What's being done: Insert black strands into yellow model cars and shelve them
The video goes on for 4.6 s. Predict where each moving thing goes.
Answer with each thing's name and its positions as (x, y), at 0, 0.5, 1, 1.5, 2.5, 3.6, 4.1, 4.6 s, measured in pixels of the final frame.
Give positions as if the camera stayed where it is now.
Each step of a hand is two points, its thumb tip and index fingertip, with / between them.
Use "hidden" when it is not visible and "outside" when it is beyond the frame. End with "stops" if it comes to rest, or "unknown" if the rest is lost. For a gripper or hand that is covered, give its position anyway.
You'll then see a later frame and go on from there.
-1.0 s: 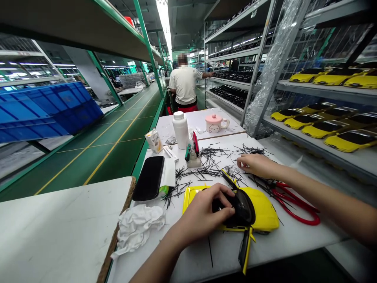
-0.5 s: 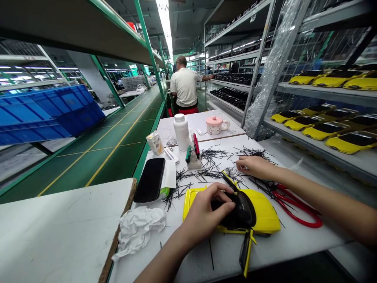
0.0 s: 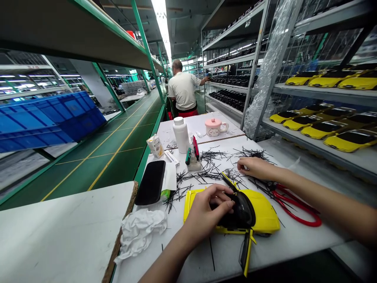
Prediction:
thin black strand: hidden (235, 184) (235, 195) (235, 196) (235, 200) (249, 236) (246, 232) (230, 227)
left hand: (235, 204)/(233, 197) (235, 202)/(232, 196) (237, 203)/(232, 196) (237, 203)/(233, 197) (237, 203)/(232, 197) (233, 234)/(236, 233) (226, 231)/(230, 224) (225, 227)/(226, 227)
right hand: (242, 170)/(241, 172) (234, 183)/(237, 187) (236, 197)/(239, 202) (235, 198)/(239, 202) (234, 202)/(238, 202) (259, 233)/(265, 240) (260, 231)/(269, 240) (237, 226)/(228, 226)

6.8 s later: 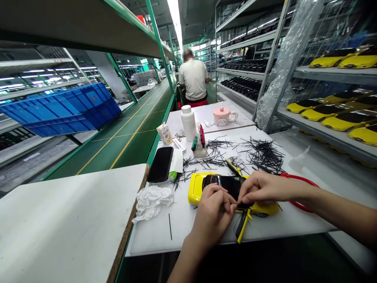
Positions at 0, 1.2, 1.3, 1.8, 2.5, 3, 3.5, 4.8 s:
red-handled scissors: (296, 189) (294, 169) (296, 171) (284, 175) (303, 190) (287, 225) (281, 223) (295, 191)
thin black strand: (237, 206) (226, 190) (227, 191) (227, 192) (230, 191) (233, 192) (232, 193) (225, 192)
left hand: (232, 205)/(228, 216) (228, 193)/(219, 190) (228, 193)/(219, 191) (228, 192)/(221, 192) (230, 193)/(219, 193) (231, 193)/(217, 190) (231, 194)/(216, 190) (224, 193)/(212, 190)
right hand: (241, 204)/(238, 209) (310, 177)/(296, 165) (311, 177)/(296, 165) (295, 182)/(287, 168) (303, 200)/(301, 178) (293, 236)/(281, 212) (286, 233)/(273, 210) unknown

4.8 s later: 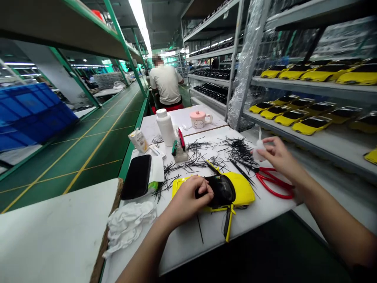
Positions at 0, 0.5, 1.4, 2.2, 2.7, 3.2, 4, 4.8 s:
yellow model car: (217, 192) (209, 194) (208, 196) (212, 194) (216, 191) (218, 190) (215, 191) (215, 190)
small translucent glue bottle: hidden (225, 204) (222, 207) (261, 184) (264, 152) stops
black tweezers: (242, 172) (242, 172) (242, 172) (242, 172) (242, 172) (245, 169) (249, 177) (243, 195)
thin black strand: (211, 194) (206, 199) (206, 200) (206, 197) (211, 198) (213, 197) (217, 193) (219, 205)
left hand: (210, 195)/(199, 195) (204, 197)/(193, 194) (203, 197)/(194, 196) (203, 197)/(193, 195) (206, 199)/(197, 196) (210, 200)/(197, 195) (213, 198)/(199, 196) (212, 205)/(208, 193)

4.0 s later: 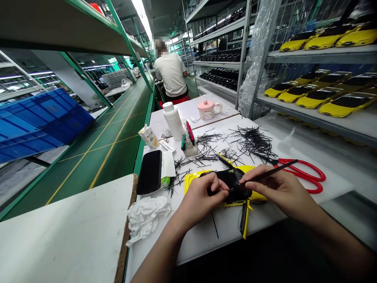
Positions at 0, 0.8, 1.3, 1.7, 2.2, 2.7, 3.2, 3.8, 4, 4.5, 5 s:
black tweezers: (270, 172) (262, 192) (263, 195) (268, 184) (265, 193) (269, 190) (273, 191) (274, 195) (271, 195) (268, 196) (267, 198)
thin black strand: (232, 189) (234, 201) (235, 202) hidden hidden hidden hidden hidden hidden hidden hidden
left hand: (228, 194)/(211, 192) (226, 200)/(221, 188) (227, 198)/(225, 188) (217, 185)/(213, 181) (225, 197)/(224, 187) stops
right hand: (246, 186)/(244, 183) (245, 203)/(243, 206) (245, 200)/(242, 204) (252, 199)/(251, 199) (248, 201)/(245, 203) (247, 201)/(245, 201) (250, 201)/(249, 201) (249, 202)/(247, 202) (247, 201)/(246, 203) stops

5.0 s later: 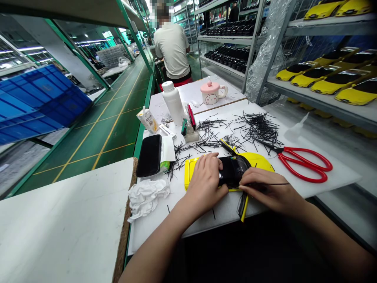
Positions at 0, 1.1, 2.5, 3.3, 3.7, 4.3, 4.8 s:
yellow model car: hidden (228, 172) (225, 178) (220, 175) stops
black tweezers: (266, 185) (252, 179) (258, 155) stops
thin pale applicator stick: hidden hidden (181, 125) (223, 166) (222, 180) (220, 187) (188, 111)
right hand: (243, 188)/(241, 190) (236, 184)/(235, 188) (176, 128)/(180, 127) (230, 140)/(238, 149) (227, 163)/(235, 171) (225, 182)/(233, 186) (194, 111)/(204, 119)

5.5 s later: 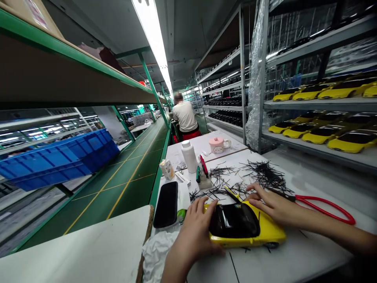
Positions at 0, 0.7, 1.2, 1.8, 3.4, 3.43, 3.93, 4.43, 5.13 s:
black tweezers: (275, 202) (275, 202) (267, 194) (279, 223) (285, 237) (289, 234) (296, 218) (286, 207) (278, 198)
left hand: (227, 260)/(217, 201) (220, 199)/(216, 184) (232, 213)/(229, 195) (230, 204)/(231, 197) (235, 211)/(243, 206) (235, 212)/(245, 206) (252, 218)/(262, 218) (247, 211)/(246, 209) (247, 208)/(247, 207)
right hand: (248, 197)/(245, 194) outside/(256, 260) (273, 196)/(274, 200) (276, 226)/(265, 219) (285, 239)/(270, 238) (285, 238)/(272, 236) (290, 223)/(286, 222) unknown

